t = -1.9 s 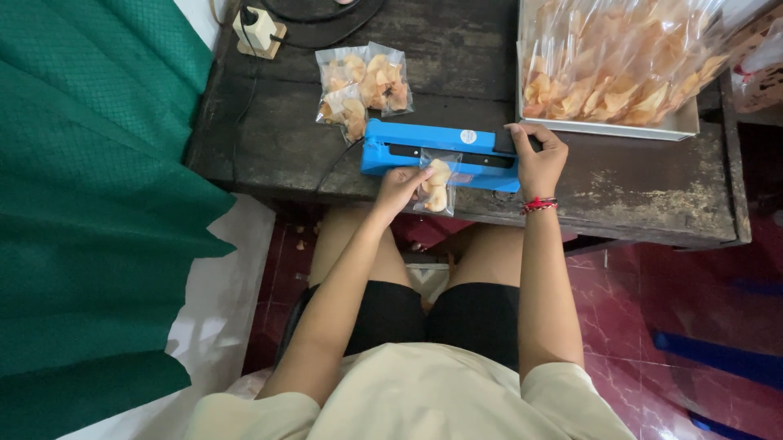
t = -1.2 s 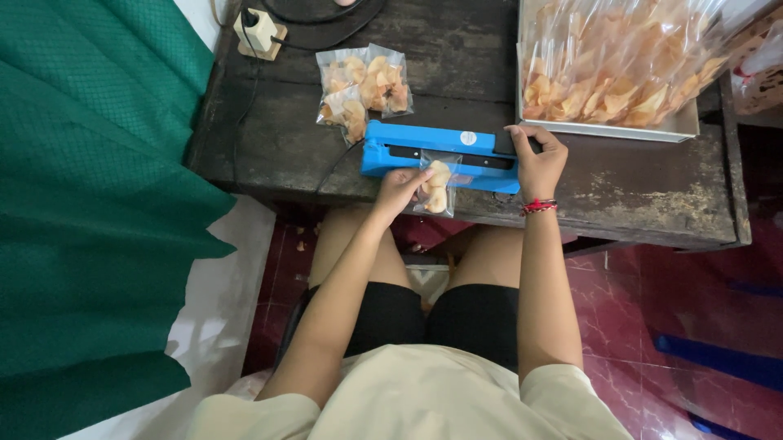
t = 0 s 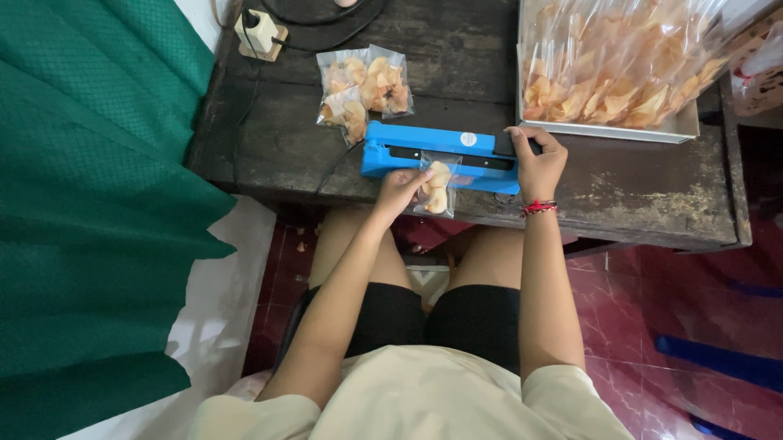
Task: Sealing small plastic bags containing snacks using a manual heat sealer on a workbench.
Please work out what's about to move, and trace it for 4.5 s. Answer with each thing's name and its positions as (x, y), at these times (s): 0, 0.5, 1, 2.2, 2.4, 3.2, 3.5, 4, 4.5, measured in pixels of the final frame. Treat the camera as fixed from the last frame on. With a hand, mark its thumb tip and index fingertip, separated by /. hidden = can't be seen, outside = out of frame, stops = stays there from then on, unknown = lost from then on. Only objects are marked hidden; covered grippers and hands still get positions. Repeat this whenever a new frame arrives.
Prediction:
small clear bag of pale round chips: (437, 186) (437, 185) (437, 185) (437, 185) (437, 185) (439, 190) (446, 202) (455, 219) (458, 237)
left hand: (431, 174)/(428, 179) (431, 176)/(429, 181) (431, 174)/(428, 178) (431, 174)/(428, 178) (431, 175)/(429, 180) (435, 181)/(434, 182) (441, 198)/(440, 196) (456, 210)/(454, 204) (460, 228)/(463, 224)
right hand: (510, 127)/(508, 131) (511, 126)/(509, 131) (510, 126)/(509, 130) (511, 126)/(509, 130) (511, 127)/(509, 129) (526, 164)/(534, 158) (489, 170)/(488, 170) (476, 184)/(469, 186) (480, 179)/(490, 209)

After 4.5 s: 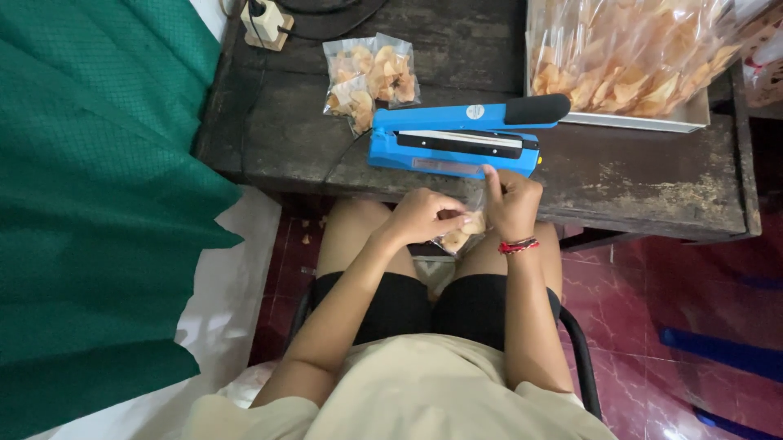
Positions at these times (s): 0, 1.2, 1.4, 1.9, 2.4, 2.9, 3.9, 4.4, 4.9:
small clear bag of pale round chips: (465, 226) (466, 213) (467, 213) (465, 205) (462, 199) (459, 194) (357, 76) (363, 85) (371, 79)
left hand: (467, 217)/(470, 214) (467, 206)/(466, 198) (467, 205)/(467, 200) (468, 198)/(466, 190) (460, 191)/(460, 185) (456, 187)/(457, 182) (368, 95)/(347, 86) (371, 108)/(337, 97) (370, 96)/(337, 68)
right hand: (488, 168)/(497, 199) (476, 179)/(477, 175) (476, 178)/(478, 178) (484, 171)/(484, 172) (492, 171)/(491, 175) (491, 172)/(492, 173) (503, 161)/(497, 155) (507, 159)/(498, 150) (510, 157)/(504, 150)

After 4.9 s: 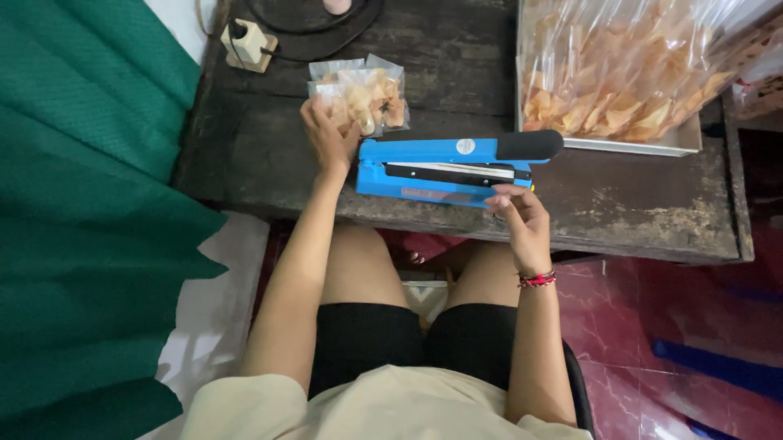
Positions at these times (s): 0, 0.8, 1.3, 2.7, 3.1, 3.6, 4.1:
small clear bag of orange chips: hidden hidden hidden (478, 197) (483, 220) (492, 219) (491, 216)
left hand: (356, 124)/(320, 97) (326, 138)/(331, 153) (342, 139)/(349, 158) (480, 233)/(473, 214) (486, 250)/(483, 232) (488, 246)/(484, 220) (488, 253)/(484, 234)
right hand: (501, 196)/(495, 187) (568, 137)/(570, 139) (579, 135)/(583, 108) (514, 240)/(516, 209) (500, 229)/(499, 222) (510, 222)/(512, 224) (508, 222)/(509, 219)

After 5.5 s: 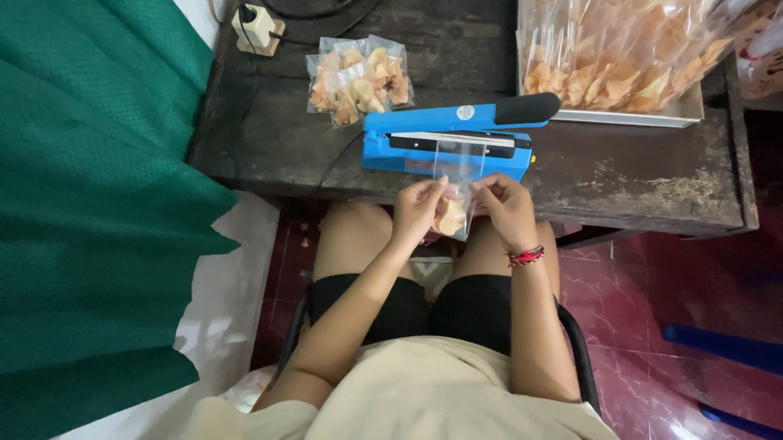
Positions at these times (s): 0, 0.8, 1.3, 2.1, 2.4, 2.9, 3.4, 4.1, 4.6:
small clear bag of orange chips: (454, 196) (444, 182) (445, 179) stops
left hand: (447, 179)/(452, 188) (451, 185)/(445, 185) (451, 181)/(444, 182) (449, 179)/(443, 175) stops
right hand: (473, 184)/(472, 187) (551, 152)/(522, 152) (537, 98)/(537, 98) (517, 118)/(529, 124) (512, 117)/(524, 126) (519, 114)/(523, 121) (515, 118)/(505, 121) stops

